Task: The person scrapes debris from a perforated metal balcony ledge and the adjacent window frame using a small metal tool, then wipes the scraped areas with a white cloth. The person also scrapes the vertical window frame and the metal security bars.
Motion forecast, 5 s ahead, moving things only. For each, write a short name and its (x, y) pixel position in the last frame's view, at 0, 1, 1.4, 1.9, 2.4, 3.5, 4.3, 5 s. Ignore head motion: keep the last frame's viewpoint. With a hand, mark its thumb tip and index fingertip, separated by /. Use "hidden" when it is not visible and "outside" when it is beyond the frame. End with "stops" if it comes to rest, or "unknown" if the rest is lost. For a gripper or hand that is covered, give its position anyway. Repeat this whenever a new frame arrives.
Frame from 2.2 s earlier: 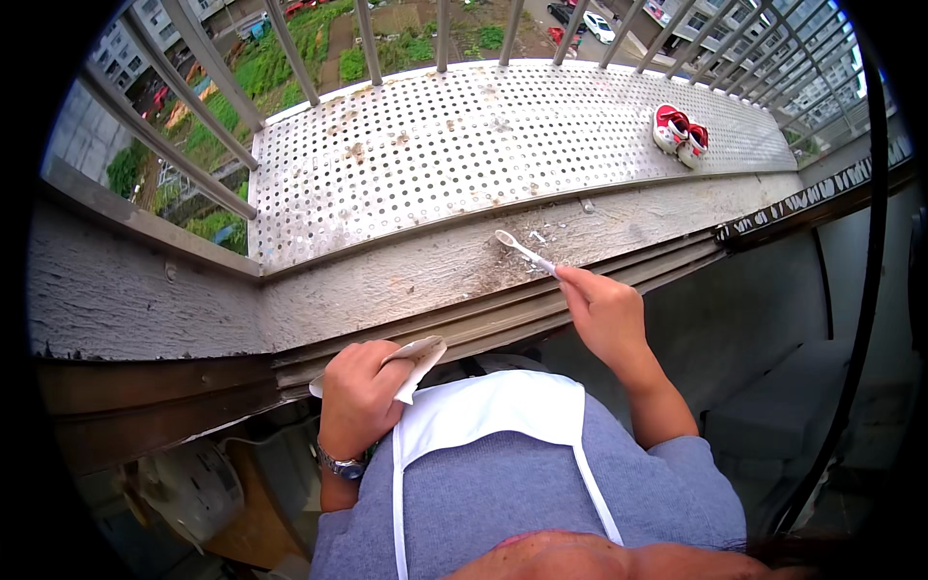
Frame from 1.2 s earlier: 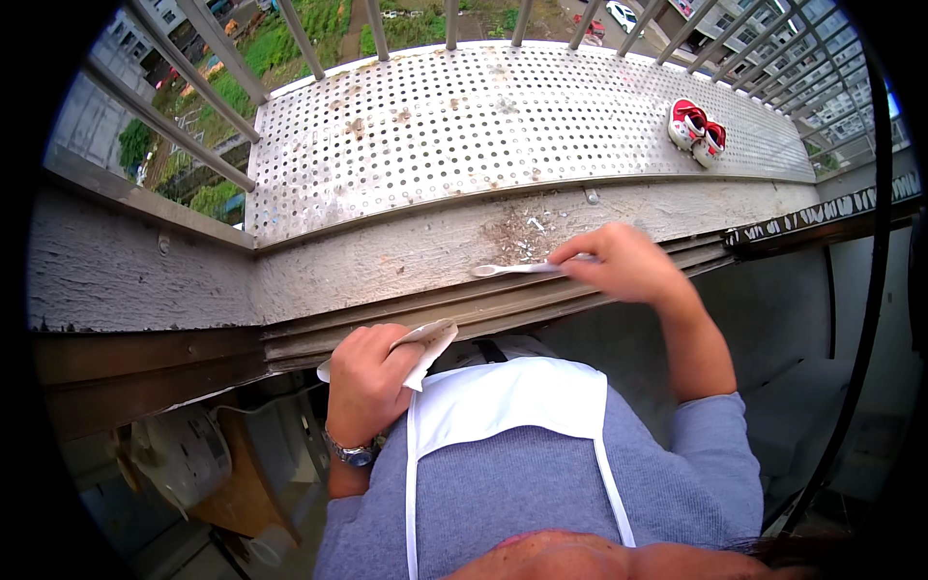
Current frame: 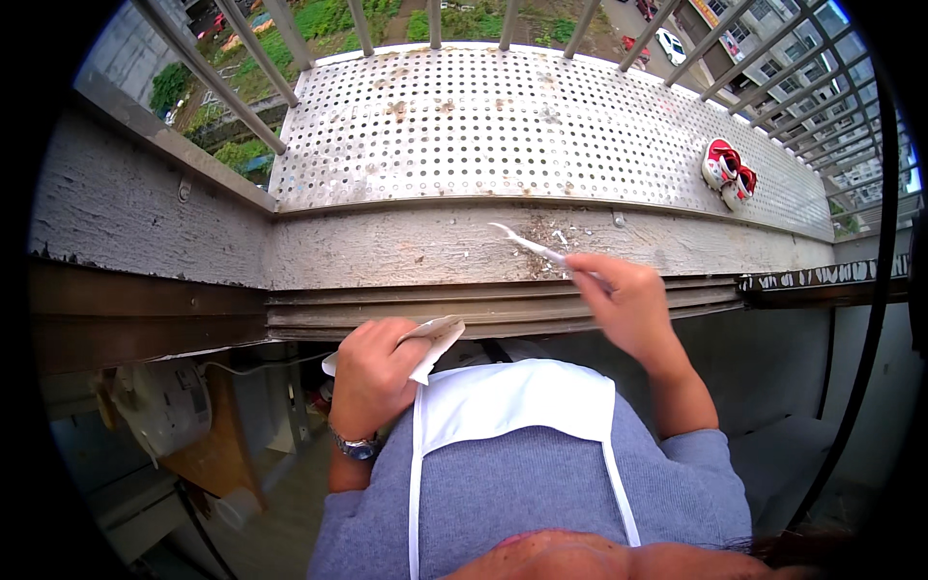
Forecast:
white toothbrush: (539, 249) (491, 246) (517, 235) (505, 256) (503, 251) (549, 272) (367, 235) (363, 244)
folded sheet with white tissue: (428, 344) (400, 347) (403, 347) (409, 350) (409, 343) (393, 355) (352, 370) (376, 352)
left hand: (424, 358)/(426, 343) (388, 365)/(388, 356) (391, 364)/(393, 354) (395, 371)/(397, 360) (396, 364)/(398, 353) (381, 375)/(380, 365) (351, 388)/(345, 387) (367, 374)/(364, 365)
right hand: (573, 275)/(568, 263) (525, 281)/(516, 268) (548, 272)/(545, 259) (537, 288)/(531, 273) (532, 286)/(528, 270) (582, 297)/(577, 282) (404, 252)/(388, 241) (404, 266)/(384, 249)

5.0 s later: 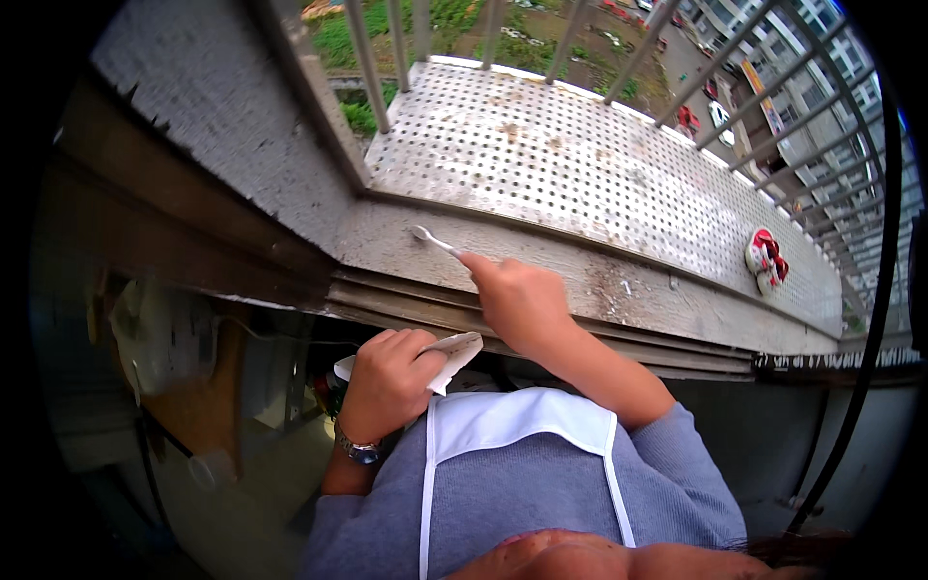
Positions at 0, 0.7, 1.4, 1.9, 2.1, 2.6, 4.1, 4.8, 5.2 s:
white toothbrush: (450, 249) (562, 265) (669, 314) (644, 308) (653, 316) (650, 306) (644, 279) (624, 261) (643, 270)
folded sheet with white tissue: (445, 355) (495, 339) (543, 262) (558, 251) (551, 250) (551, 251) (541, 264) (538, 261) (546, 271)
left hand: (430, 375)/(433, 365) (475, 350)/(492, 338) (530, 271)/(534, 273) (548, 257)/(551, 259) (541, 257)/(537, 260) (541, 256)/(535, 260) (528, 271)/(527, 274) (525, 270)/(526, 273) (535, 280)/(533, 282)
right hand: (484, 280)/(468, 259) (581, 300)/(578, 284) (673, 343)/(674, 337) (644, 333)/(649, 336) (661, 343)/(663, 341) (656, 331)/(659, 326) (675, 292)/(666, 282) (653, 275)/(645, 263) (668, 286)/(660, 275)

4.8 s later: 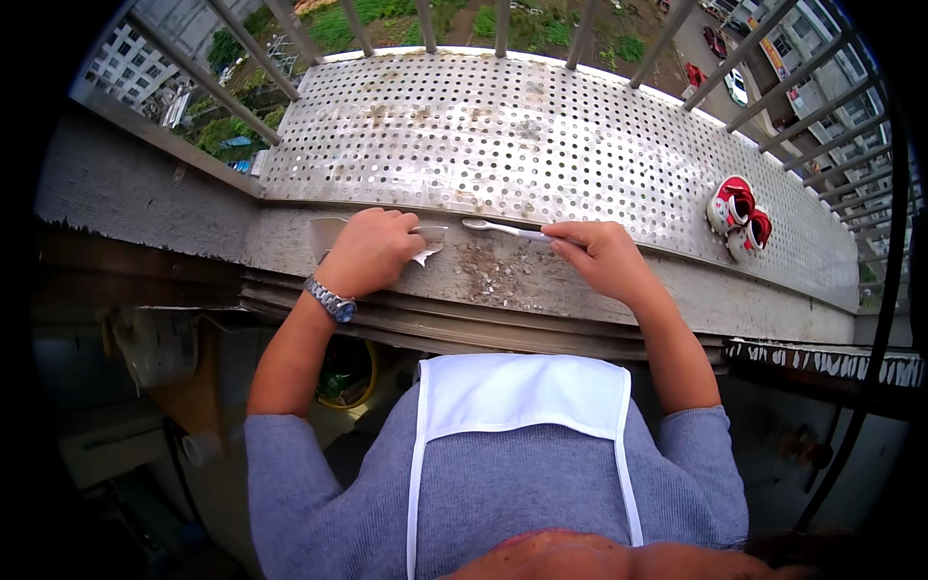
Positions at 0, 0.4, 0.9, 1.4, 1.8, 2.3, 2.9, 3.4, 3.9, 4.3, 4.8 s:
white toothbrush: (519, 232) (549, 240) (526, 245) (543, 265) (582, 290) (560, 292) (559, 302) (591, 268) (570, 261) (534, 256) (509, 237)
folded sheet with white tissue: (416, 241) (423, 250) (439, 260) (437, 267) (451, 273) (454, 275) (454, 275) (452, 271) (447, 275) stops
left hand: (402, 252)/(402, 255) (411, 261)/(408, 264) (423, 270)/(421, 274) (418, 274)/(419, 276) (434, 278)/(435, 279) (438, 280)/(444, 277) (433, 283)/(442, 281) (430, 278)/(429, 283) (425, 283)/(432, 286) (419, 282)/(429, 277) (423, 286)/(422, 285)
right hand: (558, 246)/(551, 232) (583, 258)/(577, 245) (559, 263)/(552, 248) (586, 284)/(576, 269) (600, 334)/(601, 311) (576, 339)/(580, 315) (580, 352)/(582, 327) (630, 260)/(627, 247) (589, 242)/(579, 233) (557, 237)/(548, 226) (539, 218)/(532, 209)

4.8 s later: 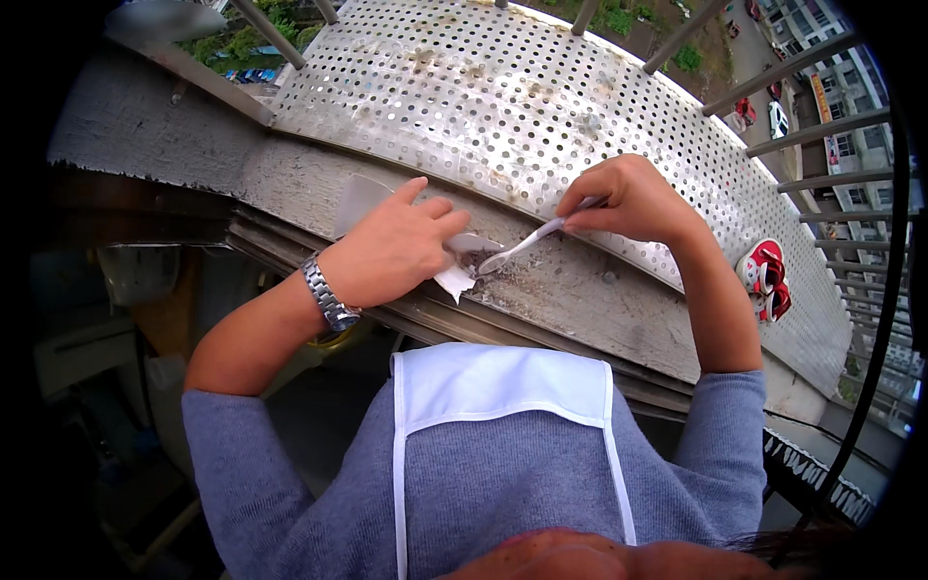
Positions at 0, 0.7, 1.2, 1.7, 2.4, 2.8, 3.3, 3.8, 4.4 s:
white toothbrush: (535, 236) (575, 269) (529, 235) (557, 246) (536, 277) (526, 265) (524, 274) (555, 281) (525, 291)
folded sheet with white tissue: (454, 255) (456, 254) (455, 255) (456, 252) (432, 252) (435, 253) (436, 253) (442, 244) (448, 240)
left hand: (429, 267)/(428, 263) (433, 262)/(426, 264) (430, 266)/(425, 267) (427, 257)/(420, 263) (406, 257)/(400, 258) (409, 257)/(402, 258) (412, 258)/(402, 258) (411, 252)/(409, 257) (407, 243)/(413, 249)
right hand: (574, 226)/(569, 214) (611, 261)/(607, 248) (559, 223)/(556, 210) (600, 246)/(598, 234) (575, 276)/(573, 264) (569, 270)/(568, 259) (562, 279)/(563, 265) (588, 306)/(594, 287) (540, 339)/(545, 312)

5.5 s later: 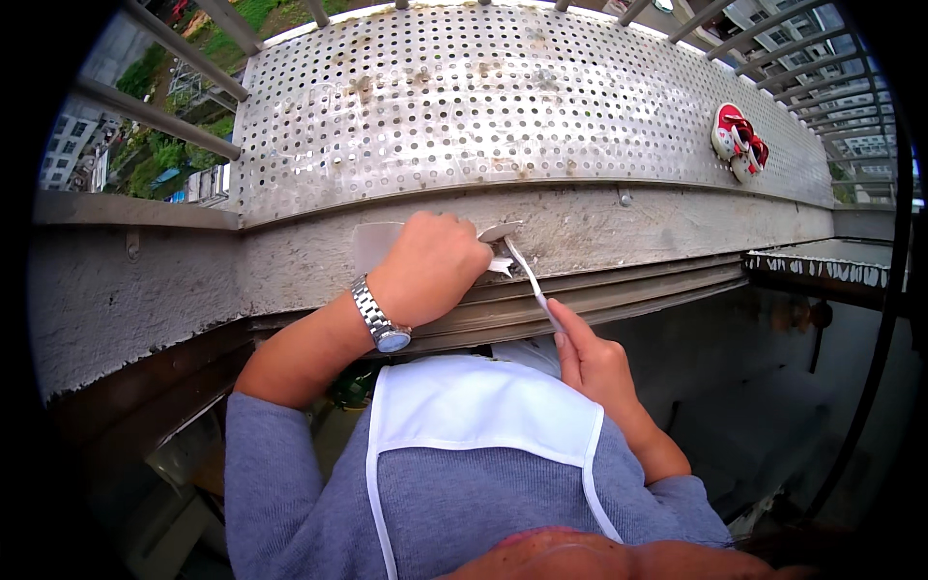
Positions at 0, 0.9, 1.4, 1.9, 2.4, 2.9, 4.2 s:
white toothbrush: (535, 286) (592, 217) (575, 214) (576, 208) (569, 204) (569, 207) (565, 234)
folded sheet with white tissue: (487, 244) (430, 190) (261, 173) (250, 126) (226, 91) (244, 97) (429, 252)
left hand: (460, 263)/(461, 265) (415, 221)/(419, 219) (270, 136)/(265, 130) (228, 108)/(227, 110) (193, 112)/(205, 93) (197, 117)/(213, 83) (412, 276)/(422, 267)
right hand: (556, 339)/(553, 301) (632, 257)/(625, 230) (615, 243)/(609, 218) (614, 240)/(609, 216) (604, 235)/(598, 212) (600, 237)/(595, 211) (605, 244)/(590, 226)

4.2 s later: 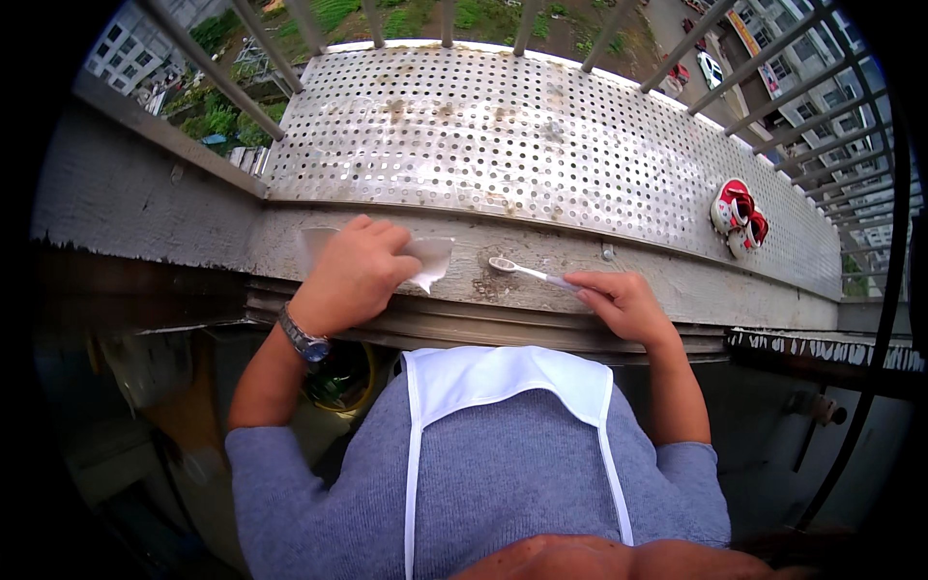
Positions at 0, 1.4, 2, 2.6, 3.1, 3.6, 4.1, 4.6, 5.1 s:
white toothbrush: (545, 277) (556, 256) (596, 270) (562, 315) (557, 290) (541, 291) (538, 286) (568, 299) (507, 314)
folded sheet with white tissue: (415, 260) (438, 271) (438, 270) (440, 271) (438, 270) (436, 270) (441, 271) (448, 271) (459, 265)
left hand: (395, 276)/(405, 271) (415, 287)/(411, 290) (413, 285)/(413, 289) (413, 285)/(415, 289) (415, 285)/(415, 288) (414, 284)/(414, 288) (417, 285)/(418, 289) (423, 285)/(430, 286) (436, 279)/(445, 277)
right hand: (581, 293)/(570, 274) (593, 281)/(586, 265) (619, 300)/(615, 287) (592, 344)/(587, 326) (586, 324)/(580, 303) (578, 312)/(569, 295) (577, 301)/(566, 288) (591, 337)/(589, 316) (523, 354)/(522, 332)

